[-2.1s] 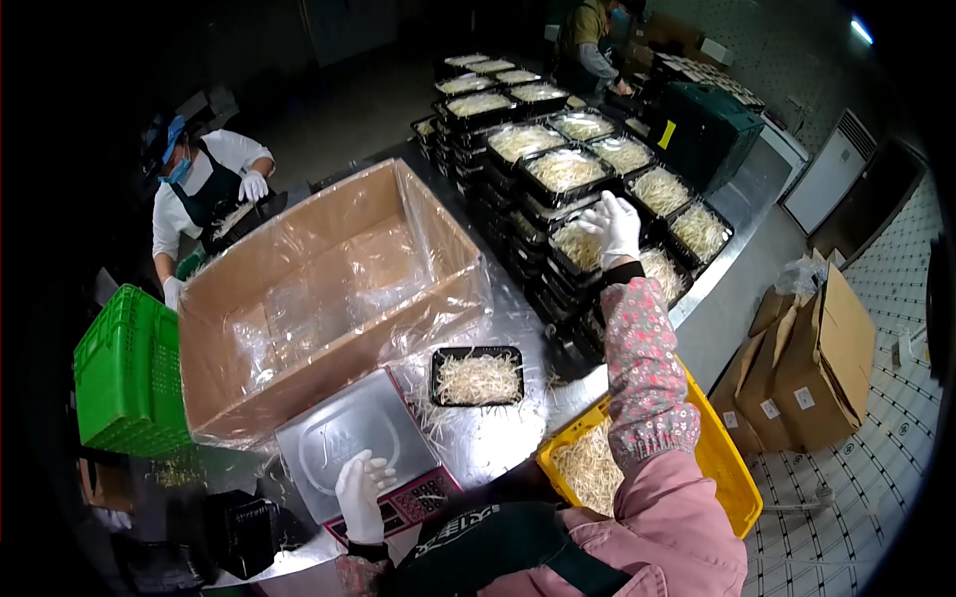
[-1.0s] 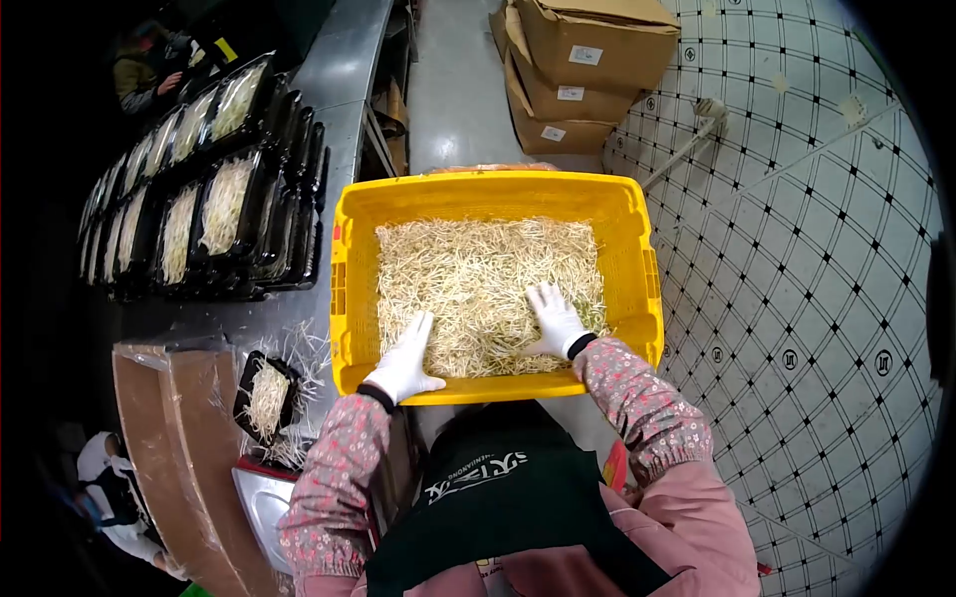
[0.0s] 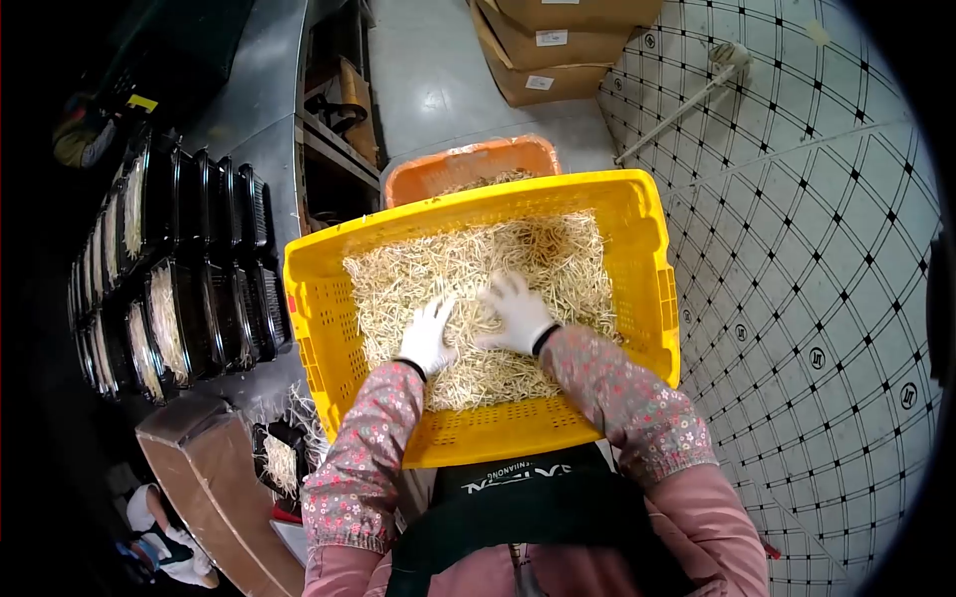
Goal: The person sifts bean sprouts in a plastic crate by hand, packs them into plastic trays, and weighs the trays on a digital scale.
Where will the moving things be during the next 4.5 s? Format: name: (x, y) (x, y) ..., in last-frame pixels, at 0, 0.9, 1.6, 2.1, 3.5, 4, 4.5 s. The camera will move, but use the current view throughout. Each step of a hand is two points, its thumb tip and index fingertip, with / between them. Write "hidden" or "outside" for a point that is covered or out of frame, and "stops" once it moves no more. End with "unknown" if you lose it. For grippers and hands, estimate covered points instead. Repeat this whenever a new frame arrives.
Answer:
handful of bean sprouts: hidden hidden hidden hidden hidden (455, 333) (461, 301)
left hand: (456, 352)/(452, 295) (412, 373)/(405, 335) (430, 353)/(416, 329) (416, 358)/(434, 337) (434, 367)/(436, 327) (266, 496)/(257, 499) (288, 487)/(284, 480)
right hand: (483, 344)/(487, 291) (530, 325)/(523, 280) (511, 320)/(517, 284) (435, 341)/(430, 306) (490, 284)/(513, 241) (464, 357)/(448, 307) (474, 323)/(465, 276)

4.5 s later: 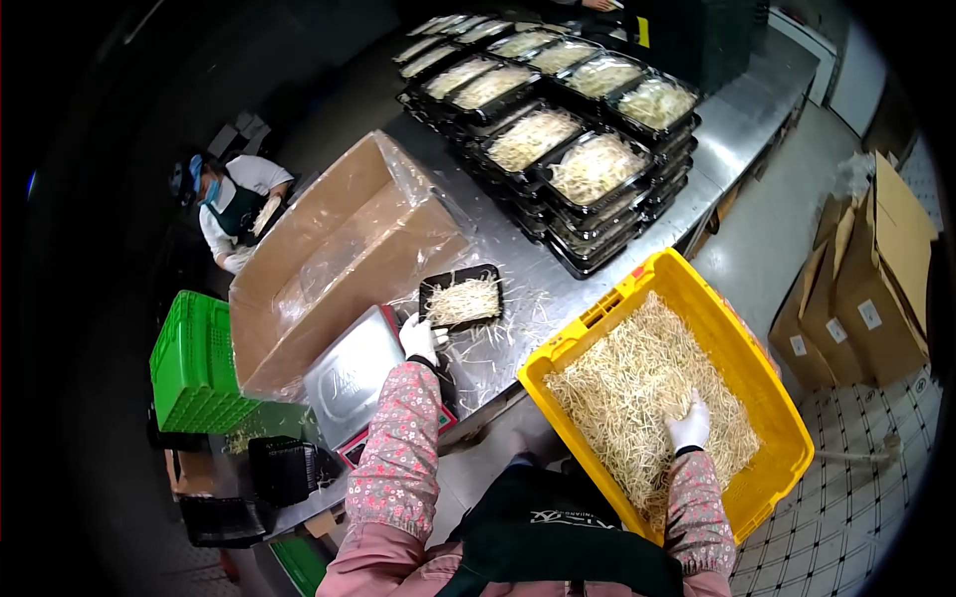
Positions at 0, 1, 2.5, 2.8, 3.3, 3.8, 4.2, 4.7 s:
black plastic tray of bean sprouts: (460, 300) (347, 372) (360, 363) stops
handful of bean sprouts: (675, 397) (331, 376) (346, 365) stops
left hand: (427, 317)/(428, 309) (308, 386)/(284, 372) (326, 399)/(291, 361) (323, 382)/(311, 360) (326, 378)/(318, 362) (336, 380)/(310, 355) (349, 386)/(321, 348) (343, 384)/(325, 348)
right hand: (668, 416)/(698, 390) (336, 384)/(320, 360) (417, 295)/(423, 284) (326, 326)/(334, 309) (353, 343)/(358, 333) (386, 309)/(391, 297) (380, 311)/(385, 301) (405, 306)/(410, 295)

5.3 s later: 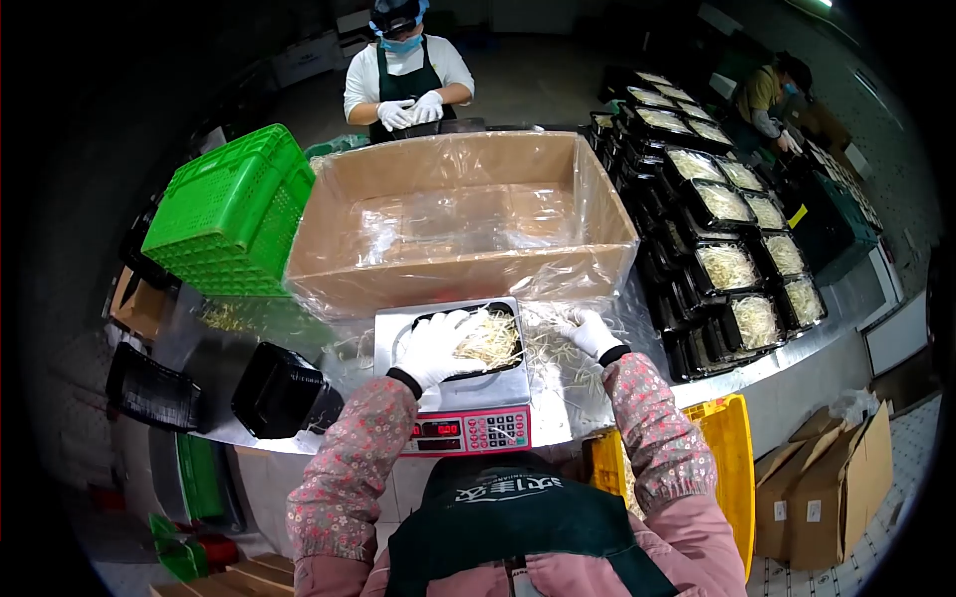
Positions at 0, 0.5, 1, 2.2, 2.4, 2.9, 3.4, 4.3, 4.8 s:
left hand: (483, 367)/(478, 317) (460, 347)/(440, 306) (445, 354)/(452, 327) (469, 366)/(433, 301) (448, 371)/(411, 314) (476, 335)/(472, 317) (389, 340)/(383, 317) (384, 345)/(381, 343) (390, 315)/(379, 289)
right hand: (554, 331)/(559, 320) (452, 365)/(451, 300) (472, 365)/(468, 315) (500, 309)/(497, 304) (482, 341)/(481, 328) (451, 340)/(479, 307) (507, 220)/(522, 195) (569, 200)/(574, 189) (565, 230)/(552, 200)

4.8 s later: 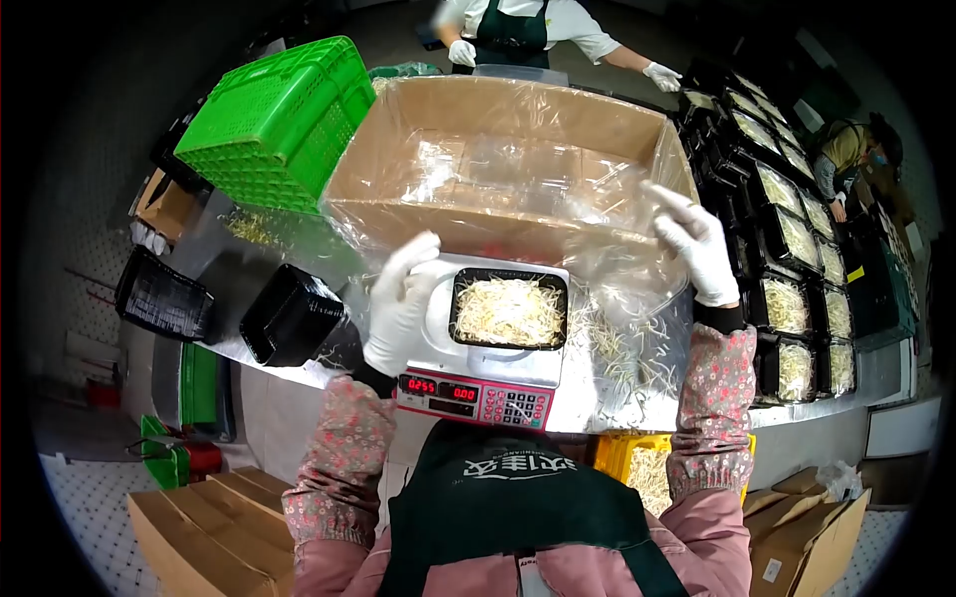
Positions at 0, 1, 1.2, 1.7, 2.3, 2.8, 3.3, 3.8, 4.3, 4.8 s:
black plastic tray of bean sprouts: (508, 309) (508, 309) (508, 309) (511, 314) (509, 305) (502, 303) (624, 322) (807, 304) stops
clear plastic tray lid: (633, 269) (509, 306) (510, 307) (511, 310) (509, 302) (503, 300) (625, 319) (808, 302) stops
left hand: (436, 269)/(429, 236) (460, 281)/(469, 280) (461, 279)/(461, 270) (464, 279)/(467, 279) (461, 325)/(455, 332) (507, 334)/(519, 344) (525, 332)/(533, 346) (665, 336)/(670, 330) (716, 307)/(700, 315) (687, 320)/(692, 314)
right hand: (656, 224)/(648, 186) (549, 278)/(550, 279) (550, 274)/(554, 286) (548, 276)/(551, 286) (550, 336)/(560, 339) (465, 278)/(491, 254) (655, 317)/(662, 299) (823, 325)/(833, 344) (790, 297)/(810, 282) (816, 294)/(830, 275)

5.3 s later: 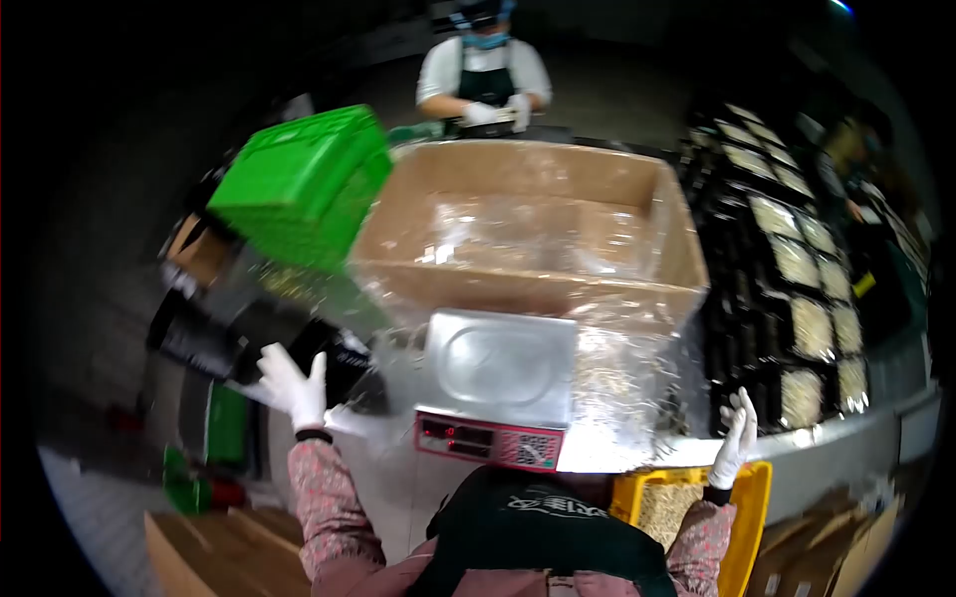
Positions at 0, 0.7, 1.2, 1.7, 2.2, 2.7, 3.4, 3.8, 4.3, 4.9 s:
black plastic tray: hidden (285, 322) (646, 385) stops
left hand: (317, 358)/(279, 347) (299, 352)/(291, 350) (634, 414)/(645, 413) (659, 545)/(690, 529) (624, 557)/(629, 557) (659, 525)/(661, 529) (637, 515)/(663, 520) (636, 532)/(661, 525) (669, 570)/(669, 551) (655, 534)/(668, 537)
right hand: (742, 411)/(743, 393) (436, 440)/(428, 404) (568, 514)/(593, 493) (670, 579)/(694, 586) (624, 578)/(626, 571) (652, 550)/(672, 538) (628, 593)/(651, 585) (648, 579)/(668, 581) (665, 568)/(688, 553) (648, 567)/(662, 559)

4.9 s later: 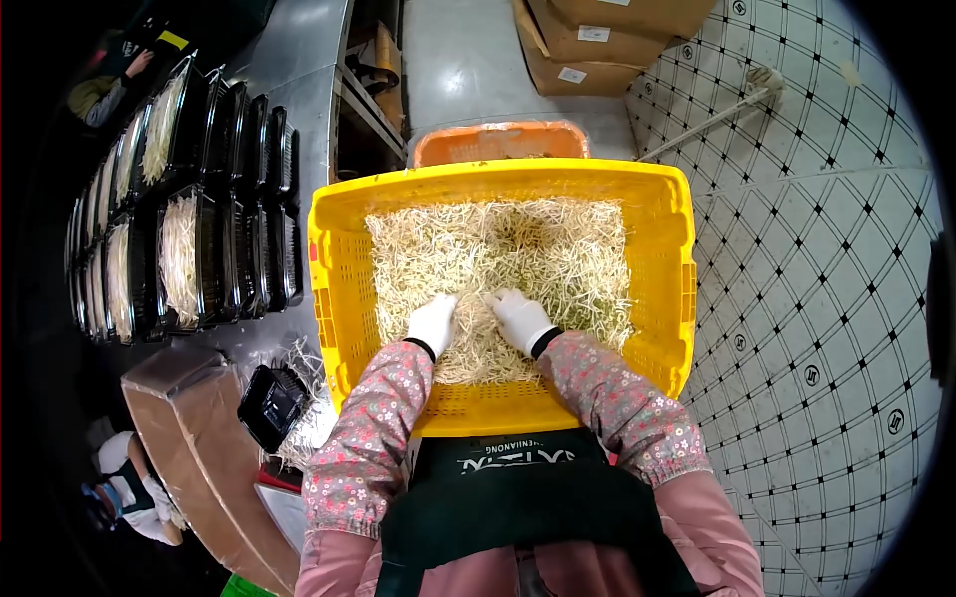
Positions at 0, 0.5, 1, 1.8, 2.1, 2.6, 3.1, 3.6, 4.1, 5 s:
handful of bean sprouts: hidden hidden hidden (349, 304) (261, 405) (252, 389) stops
left hand: (453, 320)/(459, 294) (417, 366)/(421, 344) (360, 388)/(341, 373) (286, 461)/(285, 450) (282, 443)/(281, 437) (270, 433)/(267, 430) (367, 379)/(347, 356) (405, 321)/(387, 315) (407, 286)/(393, 277) (419, 234)/(414, 215)
right hand: (502, 322)/(491, 301) (501, 345)/(484, 336) (449, 353)/(439, 287) (325, 356)/(305, 326) (256, 436)/(229, 427) (272, 355)/(257, 340) (426, 244)/(432, 210) (408, 242)/(430, 207) (422, 258)/(424, 228) (421, 300)/(424, 271)

